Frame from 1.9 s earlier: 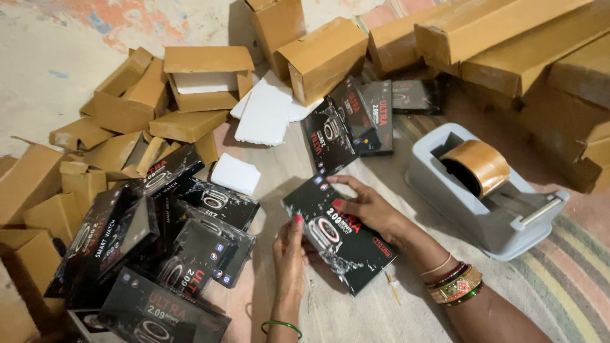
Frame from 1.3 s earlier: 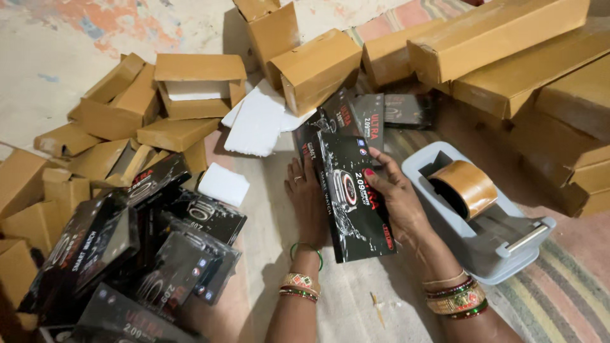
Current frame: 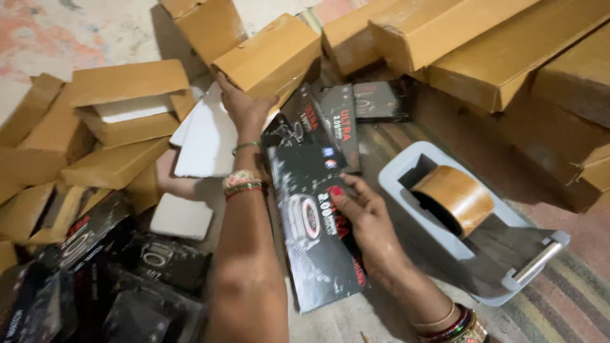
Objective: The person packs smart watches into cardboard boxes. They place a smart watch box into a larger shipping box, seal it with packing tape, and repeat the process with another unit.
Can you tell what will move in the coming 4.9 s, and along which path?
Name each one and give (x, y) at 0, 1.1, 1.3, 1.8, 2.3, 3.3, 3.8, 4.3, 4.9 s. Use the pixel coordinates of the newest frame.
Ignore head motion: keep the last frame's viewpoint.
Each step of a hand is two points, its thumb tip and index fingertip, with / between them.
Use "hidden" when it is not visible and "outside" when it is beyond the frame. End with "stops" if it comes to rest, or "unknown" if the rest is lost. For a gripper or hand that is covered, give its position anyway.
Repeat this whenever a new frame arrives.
black smart watch box: (316, 227) (446, 233) (425, 224) (377, 241) (234, 294) outside (250, 339) (258, 337) (274, 331)
brown cardboard shipping box: (270, 61) (320, 297) (324, 280) (288, 281) outside (289, 327) (287, 340) (276, 316) (281, 316)
left hand: (275, 96)/(222, 74) (265, 300)/(267, 289) (314, 305)/(305, 292) (303, 307)/(249, 252) outside/(217, 302) (232, 322)/(229, 297) (223, 331)/(233, 286) (222, 330)/(228, 277) (236, 313)/(226, 274)
right hand: (335, 193)/(331, 177) (480, 187)/(452, 166) (464, 183)/(438, 162) (423, 195)/(396, 169) (302, 248)/(295, 182) (265, 280)/(245, 241) (299, 280)/(256, 252) (288, 292)/(259, 274) (312, 339)/(284, 285)

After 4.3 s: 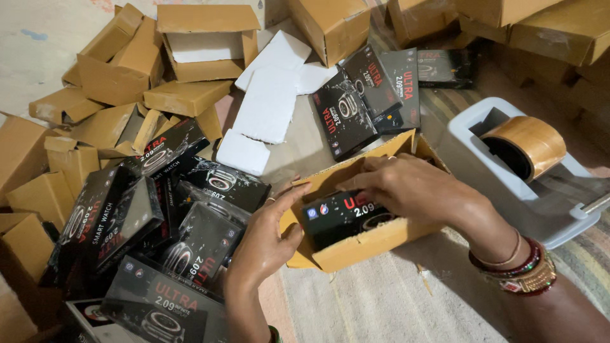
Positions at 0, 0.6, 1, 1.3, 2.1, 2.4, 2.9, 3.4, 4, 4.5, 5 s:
black smart watch box: (351, 214) (357, 220) (369, 214) (394, 193) (394, 193) hidden hidden hidden hidden hidden hidden
brown cardboard shipping box: (362, 205) (366, 206) (363, 198) (381, 203) (383, 206) (378, 211) (373, 211) (383, 210) (383, 211) (388, 211) (378, 211)
strip of clear packing tape: hidden hidden hidden hidden hidden hidden hidden hidden outside (604, 201) (411, 197)
left hand: (298, 228)/(309, 181) (312, 214)/(308, 179) (326, 209)/(319, 177) (346, 224)/(336, 181) (337, 231)/(313, 178) (340, 236)/(321, 204) (432, 252)/(396, 180) (424, 240)/(414, 178) (424, 238)/(415, 181) (432, 236)/(365, 169) (372, 229)/(329, 171)
right hand: (363, 199)/(337, 183) (379, 243)/(354, 200) (372, 204)/(356, 145) (422, 141)/(419, 136) (425, 200)/(419, 122) (430, 216)/(424, 165) (431, 207)/(443, 164) (596, 180)/outside outside outside (445, 214)/(443, 200)

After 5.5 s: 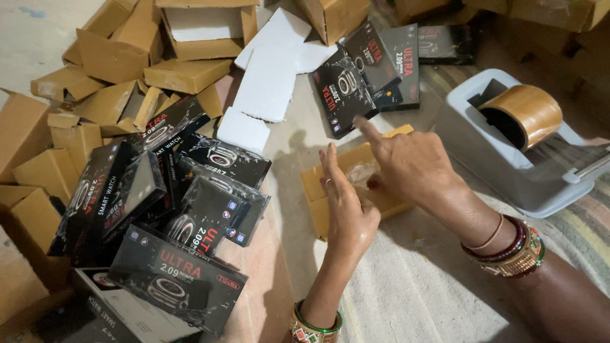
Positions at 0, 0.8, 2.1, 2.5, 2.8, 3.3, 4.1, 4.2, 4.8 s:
brown cardboard shipping box: (360, 181) (380, 178) (356, 154) (359, 191) (363, 187) (366, 193) (361, 188) (352, 171) (359, 175)
strip of clear packing tape: (362, 174) hidden hidden hidden hidden hidden hidden hidden (343, 172)
left hand: (360, 201)/(326, 144) (355, 166)/(326, 147) (315, 198)/(305, 152) (358, 221)/(323, 155) (368, 241)/(319, 160) (368, 212)/(320, 152) (317, 175)/(270, 165) (288, 170)/(258, 157) (341, 184)/(322, 157)
right hand: (370, 186)/(368, 126) (344, 180)/(331, 137) (441, 99)/(408, 103) (356, 181)/(362, 141) (343, 200)/(336, 162) (380, 153)/(386, 126) (385, 150)/(405, 149) (396, 136)/(404, 121) (355, 194)/(349, 155)

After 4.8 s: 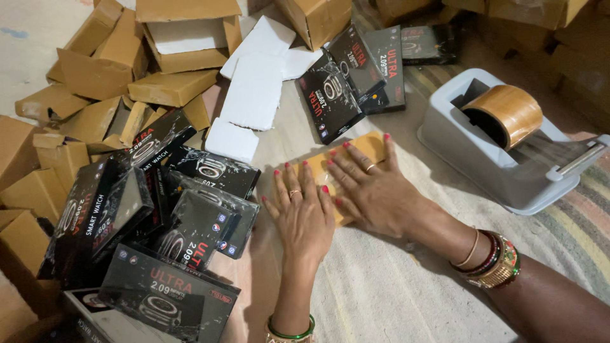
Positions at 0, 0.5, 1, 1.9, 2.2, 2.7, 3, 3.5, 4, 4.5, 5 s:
brown cardboard shipping box: (338, 181) (337, 186) (336, 188) (472, 50) outside hidden hidden hidden hidden hidden hidden
black smart watch box lid: (329, 96) (329, 96) (329, 96) (329, 96) (329, 96) (320, 104) (322, 170) (325, 167) (330, 166) (328, 154) (348, 129)
white watch box tray: hidden hidden hidden hidden hidden hidden hidden hidden (334, 190) (328, 188) (308, 191)
black ribbed watch strap: hidden hidden hidden hidden hidden hidden hidden hidden hidden (336, 191) (308, 199)
strip of clear packing tape: (324, 178) (327, 181) (336, 180) hidden hidden hidden hidden hidden hidden hidden hidden
left hand: (323, 190)/(303, 165) (322, 189)/(287, 167) (306, 188)/(260, 176) (310, 182)/(285, 162) (311, 184)/(287, 164) (310, 187)/(292, 168) (293, 177)/(306, 176) (309, 181)/(301, 164) (313, 179)/(307, 165) (309, 187)/(313, 181) (290, 184)/(287, 172)
right hand: (336, 200)/(328, 161) (344, 192)/(347, 152) (370, 167)/(383, 136) (511, 16)/outside (406, 69)/(410, 57) (338, 118)/(337, 112) (364, 158)/(361, 158) (335, 198)/(333, 149) (337, 188)/(325, 154) (343, 174)/(335, 141) (327, 172)/(327, 141)

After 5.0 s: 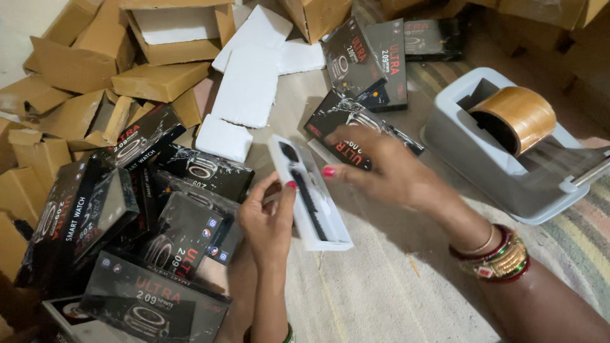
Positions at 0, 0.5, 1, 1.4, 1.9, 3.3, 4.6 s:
white watch box tray: (310, 195) (346, 190) (302, 208) (296, 200) (309, 186) (296, 184) (269, 181)
smart watch body: (289, 152) (306, 155) (323, 158) stops
black ribbed watch strap: (310, 205) (340, 211) (373, 218) (363, 201) (335, 164) (315, 179) (291, 178)
black watch strap with buckle: hidden hidden hidden (350, 181) hidden (363, 174) (284, 173)
left hand: (291, 187)/(287, 174) (309, 185)/(294, 175) (284, 186)/(278, 175) (275, 191)/(261, 169) (277, 183)/(280, 169) (264, 184)/(266, 168) (235, 188)/(241, 172)
right hand: (332, 177)/(331, 141) (342, 175)/(359, 126) (325, 190)/(314, 174) (356, 205)/(366, 178) (350, 167)/(349, 155) (352, 154)/(352, 144) (345, 152)/(338, 136)

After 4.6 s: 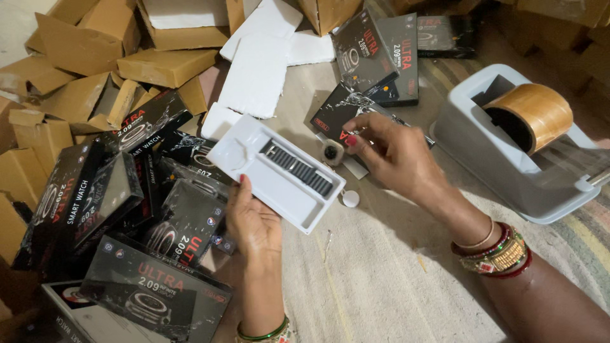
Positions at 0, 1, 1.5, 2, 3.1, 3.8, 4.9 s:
black smart watch box lid: (362, 120) (362, 120) (362, 120) (362, 120) (362, 120) (362, 120) (378, 120)
white watch box tray: (276, 173) (300, 178) (278, 175) (289, 176) (353, 203) (376, 206) (304, 190)
smart watch body: (331, 152) (331, 152) (331, 152) hidden (376, 133) (343, 152) (268, 152)
black ribbed watch strap: (299, 171) (310, 164) (300, 171) (312, 174) (369, 220) (399, 227) (326, 198)
black watch strap with buckle: (292, 166) (307, 161) (293, 166) (305, 169) (366, 208) (394, 214) (321, 190)
white charging cable: (349, 197) (322, 167) (290, 200) (299, 203) (341, 234) (366, 236) (309, 219)
folded white paper leaflet: (355, 167) (355, 167) (355, 167) hidden hidden hidden (337, 150)
left hand: (242, 179)/(248, 164) (271, 177)/(276, 164) (240, 180)/(247, 166) (250, 178)/(256, 165) (319, 179)/(328, 177) (338, 183)/(345, 179) (268, 177)/(273, 165)
right hand: (356, 146)/(349, 130) (337, 186)/(336, 176) (350, 155)/(344, 135) (340, 171)/(328, 158) (372, 119)/(366, 115) (352, 139)/(365, 144) (355, 184)/(371, 177)

